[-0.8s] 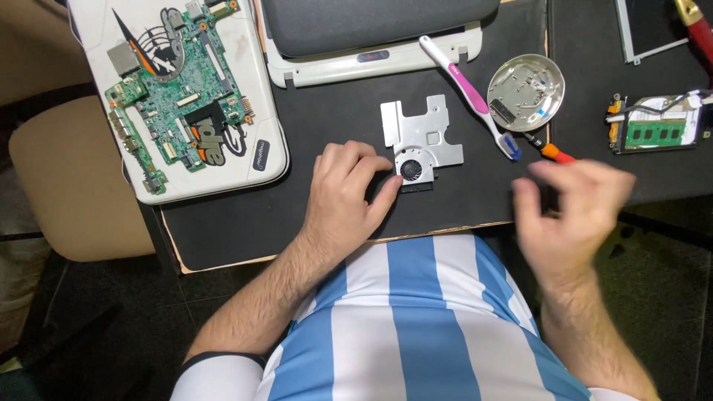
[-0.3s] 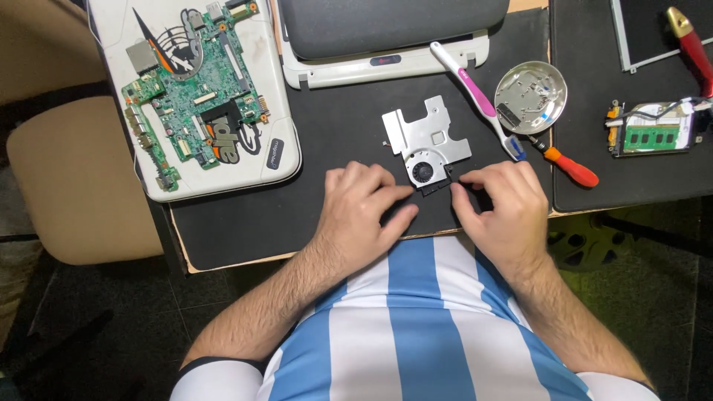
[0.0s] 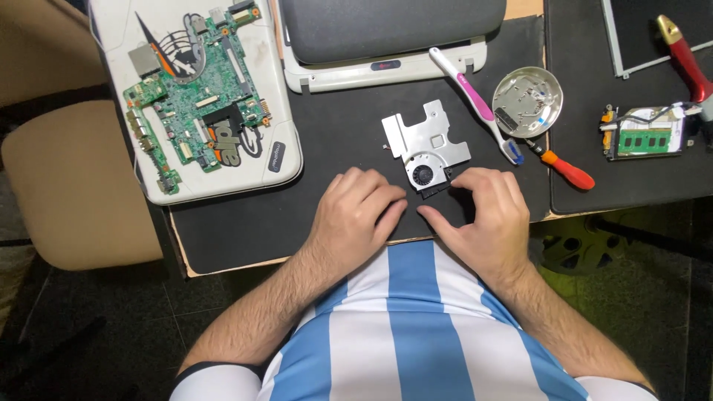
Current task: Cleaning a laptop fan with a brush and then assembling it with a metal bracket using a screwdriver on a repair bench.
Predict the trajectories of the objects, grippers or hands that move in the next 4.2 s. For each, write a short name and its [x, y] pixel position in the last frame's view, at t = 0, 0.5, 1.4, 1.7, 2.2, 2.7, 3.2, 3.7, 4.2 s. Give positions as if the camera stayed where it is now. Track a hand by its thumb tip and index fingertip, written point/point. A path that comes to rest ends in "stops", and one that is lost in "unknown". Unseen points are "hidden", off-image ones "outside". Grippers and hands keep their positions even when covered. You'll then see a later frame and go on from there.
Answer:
laptop fan with silver metal bracket: [426, 146] [428, 147] [431, 166] [374, 166] [391, 158] [403, 162] [407, 155] [399, 149] [401, 146]
left hand: [403, 202]/[400, 199] [412, 180]/[418, 127] [390, 226]/[378, 193] [378, 190]/[385, 178] [385, 183]/[386, 167] [395, 184]/[393, 168] [390, 175]/[379, 120] [404, 197]/[379, 157] [392, 190]/[380, 164]
right hand: [429, 201]/[455, 184] [423, 191]/[445, 181] [436, 211]/[452, 202] [390, 208]/[397, 199] [419, 184]/[447, 161] [421, 180]/[440, 148] [416, 188]/[424, 160] [418, 185]/[417, 170] [414, 180]/[415, 168]

